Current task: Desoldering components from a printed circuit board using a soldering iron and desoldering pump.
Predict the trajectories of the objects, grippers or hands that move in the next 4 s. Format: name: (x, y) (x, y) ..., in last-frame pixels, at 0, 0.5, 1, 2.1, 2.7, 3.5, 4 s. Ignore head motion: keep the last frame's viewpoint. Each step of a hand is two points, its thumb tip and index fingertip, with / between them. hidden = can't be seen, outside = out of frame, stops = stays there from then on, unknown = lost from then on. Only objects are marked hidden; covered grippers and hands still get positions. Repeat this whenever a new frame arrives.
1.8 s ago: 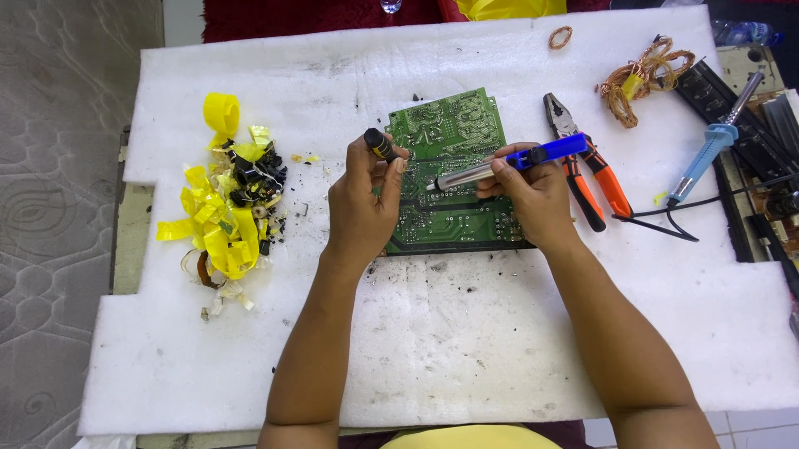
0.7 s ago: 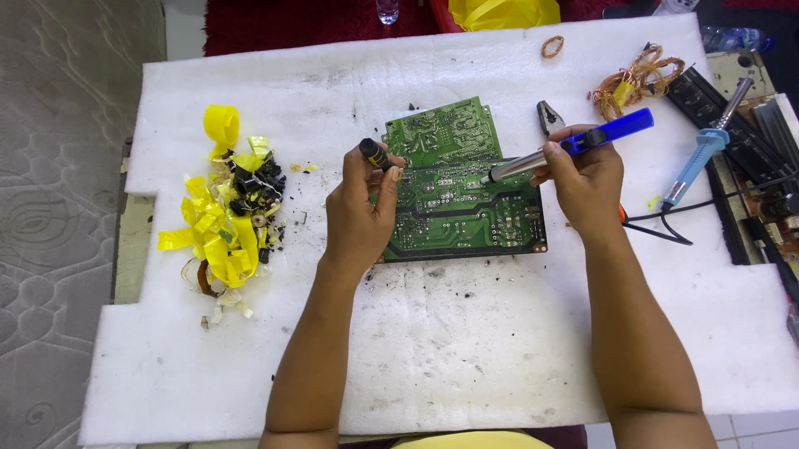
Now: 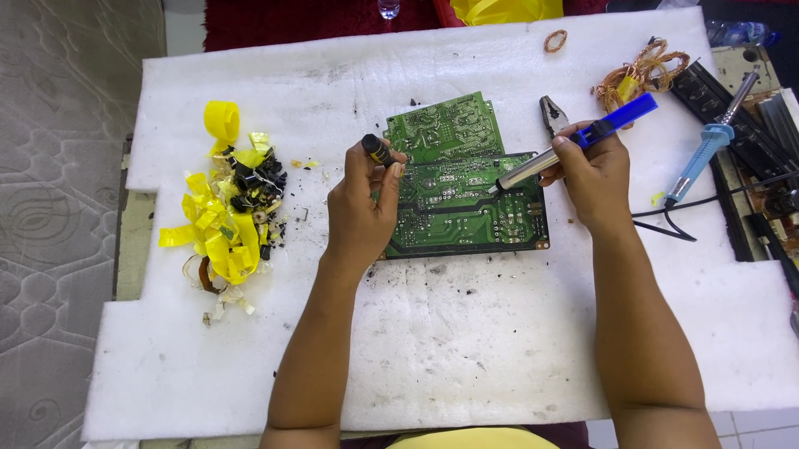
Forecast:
blue and silver desoldering pump: (572, 143) (554, 149) (525, 162) (518, 158) (497, 172) (498, 173) (529, 161)
right hand: (556, 143)/(557, 140) (542, 146)/(541, 142) (512, 159)/(513, 157) (509, 156)/(506, 151) (485, 174)/(481, 166) (487, 175)/(482, 170) (515, 160)/(512, 155)

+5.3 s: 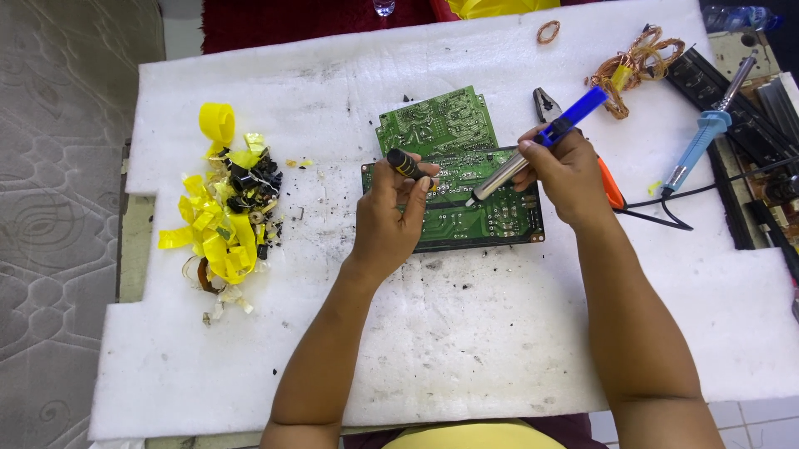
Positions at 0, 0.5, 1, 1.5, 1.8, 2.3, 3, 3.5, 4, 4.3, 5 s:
blue and silver desoldering pump: (537, 146) (551, 140) (569, 131) (563, 130) (558, 131) (556, 132) (537, 140) (538, 137) (512, 148) (516, 146) (554, 133)
black and yellow screwdriver: (413, 171) (419, 174) (417, 174) (419, 174) (420, 175) (420, 175) (420, 175) (391, 164) stops
left hand: (423, 182)/(416, 162) (427, 185)/(420, 163) (425, 184)/(418, 162) (426, 185)/(419, 164) (427, 185)/(419, 163) (428, 185)/(420, 164) (426, 185)/(419, 163) (399, 171)/(387, 149) (403, 171)/(395, 148) stops
right hand: (526, 146)/(522, 144) (537, 139)/(536, 136) (558, 126)/(557, 124) (553, 124)/(550, 123) (547, 125)/(544, 122) (548, 126)/(544, 123) (529, 134)/(526, 132) (531, 133)/(527, 128) (502, 148)/(498, 140) (509, 146)/(505, 139) (539, 132)/(539, 124)

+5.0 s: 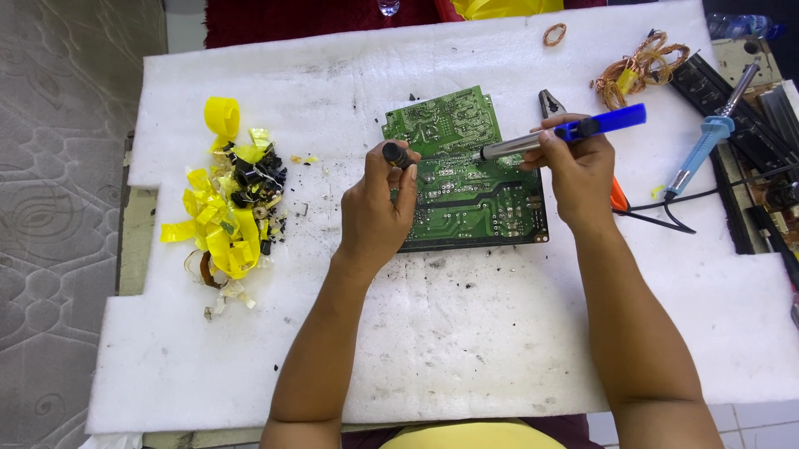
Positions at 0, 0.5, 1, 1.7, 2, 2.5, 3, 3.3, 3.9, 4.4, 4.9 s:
blue and silver desoldering pump: (559, 135) (577, 128) (589, 126) (595, 125) (590, 127) (551, 139) (548, 143) (577, 145) (598, 151) (558, 152) (564, 155)
right hand: (545, 133)/(544, 125) (561, 126)/(562, 122) (574, 123)/(574, 121) (580, 124)/(580, 121) (569, 127)/(571, 120) (535, 152)/(530, 132) (537, 148)/(524, 137) (618, 142)/(555, 146) (664, 132)/(576, 137) (624, 148)/(541, 136) (601, 131)/(552, 143)

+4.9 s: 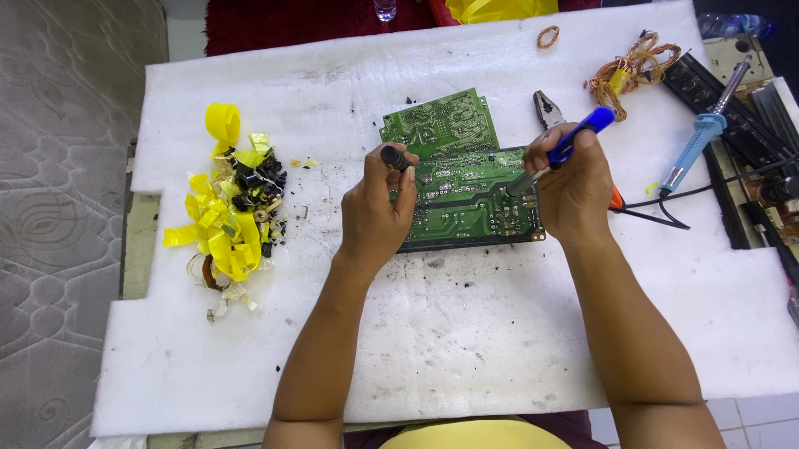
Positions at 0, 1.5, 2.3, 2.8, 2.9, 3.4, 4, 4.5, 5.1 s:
blue and silver desoldering pump: (558, 155) (520, 159) (564, 148) (538, 160) (537, 160) (517, 170) (557, 142) (601, 142) (579, 144)
black and yellow screwdriver: (399, 162) (402, 163) (436, 183) (453, 193) (453, 192) (454, 191) (448, 190) (440, 188) (438, 184)
left hand: (407, 172)/(401, 150) (410, 174)/(404, 150) (444, 195)/(441, 173) (462, 203)/(459, 180) (461, 203)/(458, 180) (462, 203)/(457, 179) (459, 201)/(455, 177) (448, 203)/(438, 176) (446, 198)/(439, 171)
right hand: (594, 130)/(546, 142) (511, 161)/(504, 142) (613, 119)/(566, 134) (556, 142)/(535, 145) (554, 142)/(532, 146) (508, 172)/(499, 153) (580, 118)/(571, 104) (699, 118)/(604, 139) (592, 123)/(575, 119)

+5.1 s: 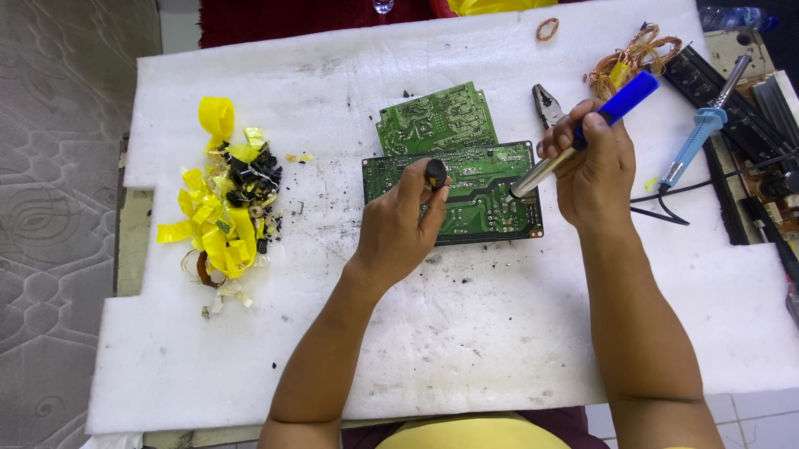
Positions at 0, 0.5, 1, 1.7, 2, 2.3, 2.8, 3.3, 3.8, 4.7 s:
blue and silver desoldering pump: (579, 138) (555, 149) (529, 152) (544, 150) (574, 180) (580, 189) (596, 184) (574, 197) (551, 203) (603, 166)
right hand: (592, 117)/(575, 113) (563, 133)/(541, 133) (509, 162)/(506, 138) (533, 150)/(532, 115) (653, 171)/(557, 193) (640, 176)/(568, 198) (621, 181)/(593, 180) (593, 193)/(561, 197) (564, 202)/(534, 202) (616, 151)/(600, 141)

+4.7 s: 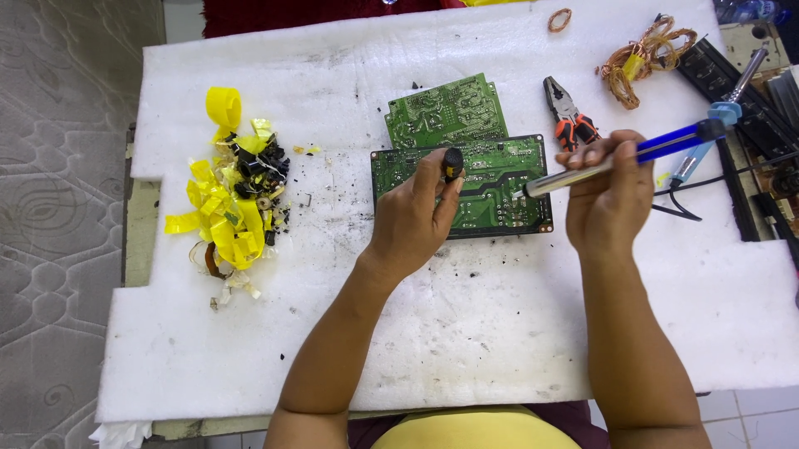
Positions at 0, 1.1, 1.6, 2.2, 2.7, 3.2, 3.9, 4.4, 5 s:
blue and silver desoldering pump: (618, 161) (593, 177) (575, 185) (539, 197) (638, 154) (632, 168) (597, 178) (580, 184) (539, 188)
right hand: (632, 146)/(616, 135) (610, 167)/(588, 166) (592, 177)/(565, 178) (522, 195)/(525, 171) (680, 130)/(654, 119) (738, 160)/(625, 173) (618, 175)/(585, 179) (596, 182)/(563, 189) (527, 191)/(522, 175)

